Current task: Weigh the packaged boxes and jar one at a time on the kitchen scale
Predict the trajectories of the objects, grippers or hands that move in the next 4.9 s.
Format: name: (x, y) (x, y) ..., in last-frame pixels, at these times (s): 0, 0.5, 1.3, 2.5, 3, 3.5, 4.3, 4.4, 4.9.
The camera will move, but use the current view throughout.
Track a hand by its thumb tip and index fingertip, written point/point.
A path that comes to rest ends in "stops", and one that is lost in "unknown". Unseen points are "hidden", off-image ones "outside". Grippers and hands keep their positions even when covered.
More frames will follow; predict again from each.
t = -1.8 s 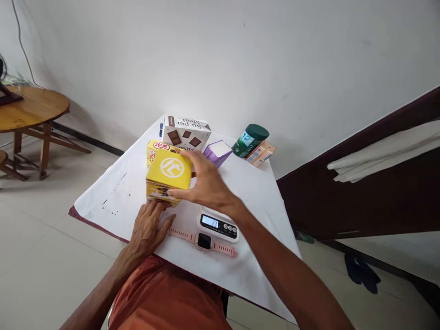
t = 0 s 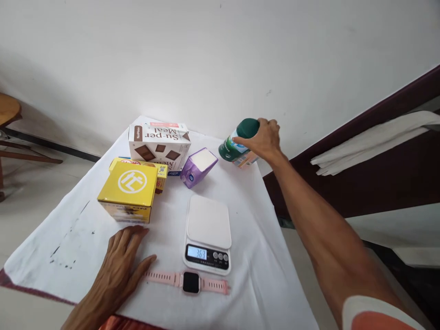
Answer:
green lidded jar: (239, 140) (234, 216) (220, 220) (172, 199) stops
orange wrapped pack: (247, 160) (247, 160) (247, 160) (249, 158) (246, 157) (247, 167) (220, 216) (223, 218) (226, 220)
left hand: (151, 252)/(151, 232) (171, 261)/(171, 240) (162, 248)/(156, 218) (156, 244)/(155, 230) (158, 241)/(158, 229) (158, 242)/(158, 230) (158, 248)/(159, 234) (167, 254)/(168, 237) (220, 228)/(243, 202)
right hand: (230, 142)/(252, 121) (229, 220)/(238, 175) (216, 235)/(224, 183) (242, 156)/(257, 148) (239, 148)/(260, 146) (250, 164)/(258, 162) (219, 232)/(223, 200) (224, 239)/(230, 194) (259, 202)/(241, 208)

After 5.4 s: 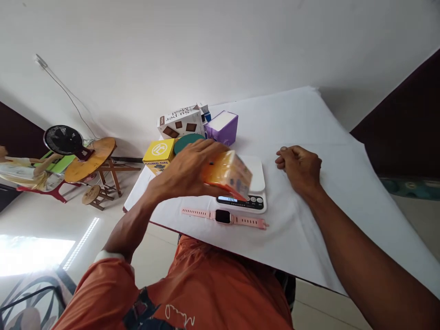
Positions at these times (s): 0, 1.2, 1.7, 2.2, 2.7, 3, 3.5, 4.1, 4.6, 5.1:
green lidded jar: (187, 144) (199, 159) (220, 143) (252, 157) (249, 155) (254, 145) (271, 87) (263, 96) stops
orange wrapped pack: (227, 174) (173, 189) stops
purple tissue pack: (222, 128) (222, 128) (222, 128) (222, 128) (222, 128) (222, 128) (222, 128) (222, 128) (227, 122) (245, 160)
left hand: (231, 191)/(229, 157) (198, 166)/(202, 134) (214, 152)/(224, 113) (251, 167)/(265, 125) (248, 163)/(253, 108) (250, 150)/(262, 111) (278, 88)/(269, 63) (251, 121)/(240, 99) (231, 123)/(229, 100) (246, 165)/(257, 130)

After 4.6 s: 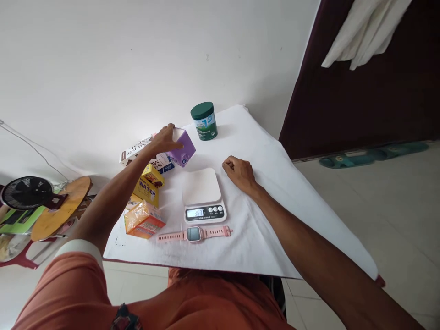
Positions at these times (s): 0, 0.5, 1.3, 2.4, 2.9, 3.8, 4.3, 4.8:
tall yellow COME ON box: (142, 192) (142, 192) (142, 192) (142, 192) (142, 192) (132, 189) (157, 172) (187, 172)
purple tissue pack: (181, 148) (198, 180) (200, 178) (191, 131) stops
left hand: (182, 148)/(177, 131) (197, 183)/(198, 152) (198, 189)/(197, 153) (198, 129)/(185, 120) (157, 141)/(152, 132) (131, 200)/(127, 174) (160, 188)/(151, 148) (189, 183)/(183, 149)

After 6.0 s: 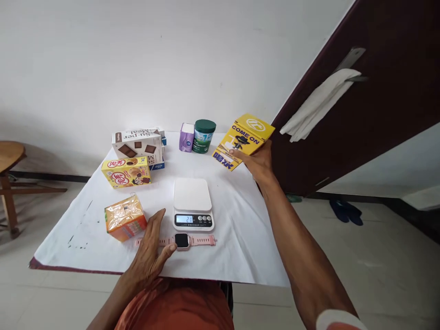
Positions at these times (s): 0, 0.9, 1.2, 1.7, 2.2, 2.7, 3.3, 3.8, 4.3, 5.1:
tall yellow COME ON box: (242, 140) (230, 133) (226, 131) stops
orange wrapped pack: (126, 218) (126, 218) (126, 218) (127, 217) (184, 186) (188, 190) (191, 190) (221, 157) (223, 152) (224, 149)
left hand: (170, 240)/(163, 212) (178, 247)/(166, 213) (181, 245)/(170, 211) (181, 244)/(173, 218) (162, 215)/(162, 197) (158, 197)/(160, 191) (159, 197)/(160, 193) (159, 196)/(160, 194) (159, 197)/(160, 195) (120, 183)/(111, 175)

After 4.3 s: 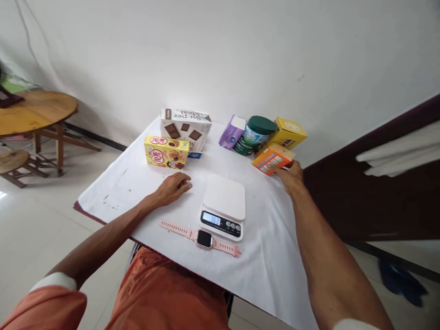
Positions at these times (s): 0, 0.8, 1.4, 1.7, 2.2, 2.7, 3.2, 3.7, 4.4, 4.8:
flat yellow cookie box: (167, 153) (163, 160) (239, 186) (237, 186) (264, 149) (251, 144) (280, 147) stops
white Super Meal box: (186, 128) (186, 128) (186, 128) (186, 128) (186, 128) (186, 128) (186, 128) (189, 129) (247, 188) (246, 188)
left hand: (190, 186)/(190, 184) (159, 161)/(151, 150) (231, 186)/(224, 171) (224, 191)/(228, 160) (244, 149)/(237, 137) (237, 140)/(236, 127) (191, 126)/(194, 92) (181, 131)/(180, 108) (235, 189)/(247, 161) (232, 194)/(252, 158)
right hand: (265, 164)/(279, 161) (257, 191)/(261, 189) (260, 190)/(263, 188) (260, 190)/(263, 188) (261, 190)/(264, 187) (264, 191)/(264, 188) (260, 190)/(262, 188) stops

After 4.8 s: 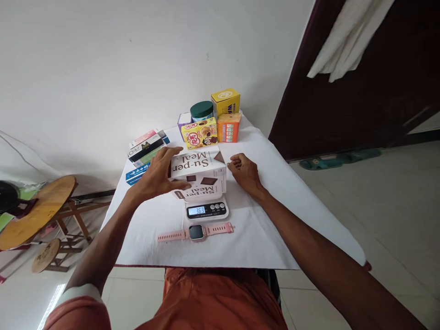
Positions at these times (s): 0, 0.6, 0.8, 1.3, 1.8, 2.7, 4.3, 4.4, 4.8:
white Super Meal box: (199, 174) (226, 135) (229, 137) (231, 133) (228, 136) stops
pink toothpaste box: (143, 138) (143, 138) (143, 138) (143, 138) (143, 138) (143, 138) (145, 141) (145, 141) (136, 131)
left hand: (189, 186)/(186, 151) (214, 141)/(210, 122) (224, 138)/(219, 123) (217, 145)/(215, 124) (148, 148)/(136, 137) (145, 152)/(133, 146) (146, 146)/(140, 147) (144, 145)/(139, 146) (136, 139)/(129, 134)
right hand: (228, 164)/(230, 161) (252, 148)/(251, 149) (239, 153)/(239, 149) (229, 162)/(229, 151) (228, 164)/(230, 156) (229, 166)/(229, 162) stops

